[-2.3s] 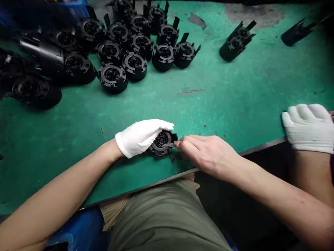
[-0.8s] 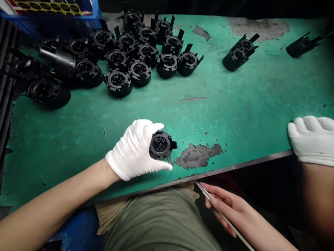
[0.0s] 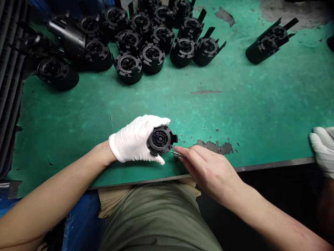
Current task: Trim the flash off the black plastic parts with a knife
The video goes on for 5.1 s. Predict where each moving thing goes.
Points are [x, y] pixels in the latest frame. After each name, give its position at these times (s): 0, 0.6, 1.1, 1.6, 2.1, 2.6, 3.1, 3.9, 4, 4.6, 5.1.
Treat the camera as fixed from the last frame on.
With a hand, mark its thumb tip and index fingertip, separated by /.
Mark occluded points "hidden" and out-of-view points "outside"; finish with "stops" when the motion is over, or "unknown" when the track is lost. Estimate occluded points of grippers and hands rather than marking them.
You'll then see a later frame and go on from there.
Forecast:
slim metal utility knife: [177, 153] [170, 151] [169, 150] [168, 150] [183, 154] [188, 144] [170, 139] [170, 142] [171, 142] [186, 138] [196, 130]
left hand: [163, 166]/[170, 122] [164, 165]/[169, 123] [165, 162]/[170, 123] [167, 159]/[169, 124] [166, 161]/[170, 122] [153, 145]/[167, 117] [162, 156]/[168, 114] [162, 156]/[169, 117] [162, 155]/[170, 117] [164, 153]/[166, 118] [161, 148]/[166, 117]
right hand: [185, 159]/[177, 149] [177, 155]/[176, 151] [176, 154]/[175, 153] [173, 157]/[174, 150] [184, 161]/[180, 149] [190, 151]/[183, 140] [179, 141]/[176, 139] [184, 141]/[183, 146] [185, 141]/[184, 143] [191, 142]/[187, 136] [184, 132]/[183, 126]

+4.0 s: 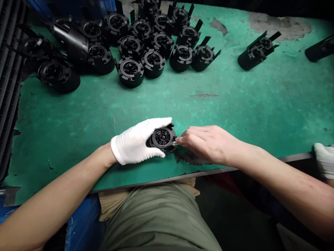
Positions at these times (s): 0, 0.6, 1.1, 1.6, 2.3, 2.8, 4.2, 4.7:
black round plastic part with prongs: [163, 137] [163, 137] [164, 138] [164, 139] [197, 101] hidden [158, 133] [159, 133]
slim metal utility knife: [173, 144] [187, 139] [196, 132] [177, 124] [203, 112] hidden [180, 146] [180, 147]
left hand: [165, 156]/[172, 120] [167, 155]/[168, 121] [163, 150]/[169, 120] [164, 149]/[170, 122] [153, 125]/[146, 98] [160, 132]/[155, 103] [175, 155]/[165, 126] [174, 155]/[165, 121]
right hand: [186, 143]/[185, 145] [192, 143]/[188, 138] [186, 134]/[185, 128] [179, 123]/[176, 126] [215, 107]/[212, 107] unknown

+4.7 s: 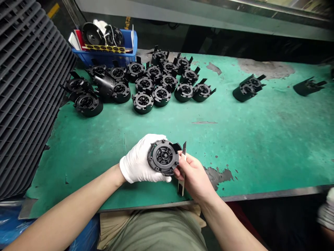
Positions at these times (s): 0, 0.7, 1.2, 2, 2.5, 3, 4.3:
black round plastic part with prongs: [164, 157] [164, 157] [170, 158] [164, 153] [168, 162] [170, 159] [171, 159]
slim metal utility knife: [182, 171] [185, 167] [188, 156] [185, 157] [187, 166] [178, 160] [176, 164]
left hand: [177, 179]/[170, 147] [167, 174]/[160, 134] [170, 181]/[168, 137] [159, 154]/[165, 144] [164, 159]/[175, 151] [167, 155]/[174, 151] [168, 154]/[176, 151]
right hand: [176, 153]/[175, 163] [180, 149]/[169, 148] [177, 138]/[173, 144] [173, 147]/[167, 145] [192, 171]/[183, 165] [187, 168]/[179, 159] [192, 177]/[183, 171]

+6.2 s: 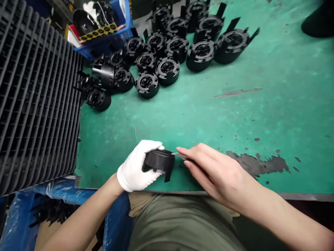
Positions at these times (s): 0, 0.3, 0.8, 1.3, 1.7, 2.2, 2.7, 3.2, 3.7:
slim metal utility knife: [182, 156] [173, 159] [173, 156] [169, 157] [169, 160] [170, 162] stops
left hand: [161, 169]/[159, 145] [161, 168]/[164, 151] [164, 167]/[168, 155] [164, 167]/[168, 161] [164, 167]/[166, 164] [166, 167]/[166, 164] [166, 168]/[170, 161] [162, 159]/[167, 165] [162, 153]/[162, 169]
right hand: [190, 165]/[178, 151] [184, 166]/[177, 158] [183, 163]/[177, 156] [186, 164]/[175, 156] [186, 166]/[176, 158] [188, 169]/[178, 160] [188, 171]/[178, 161] [184, 171]/[175, 162] [188, 169]/[177, 159]

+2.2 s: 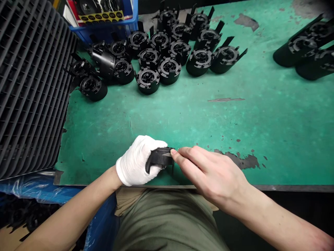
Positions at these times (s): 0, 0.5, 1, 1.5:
left hand: [163, 160]/[163, 158] [163, 161]/[166, 155] [164, 150]/[164, 159] [163, 146]/[159, 163]

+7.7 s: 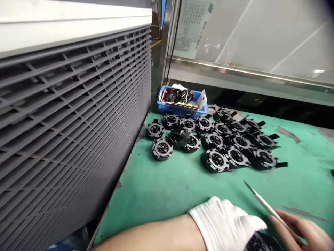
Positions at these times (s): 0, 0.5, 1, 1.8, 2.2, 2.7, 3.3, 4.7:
black round plastic part with prongs: [261, 243] [262, 249] outside outside outside outside outside outside
slim metal utility knife: hidden hidden [264, 213] outside outside outside outside outside

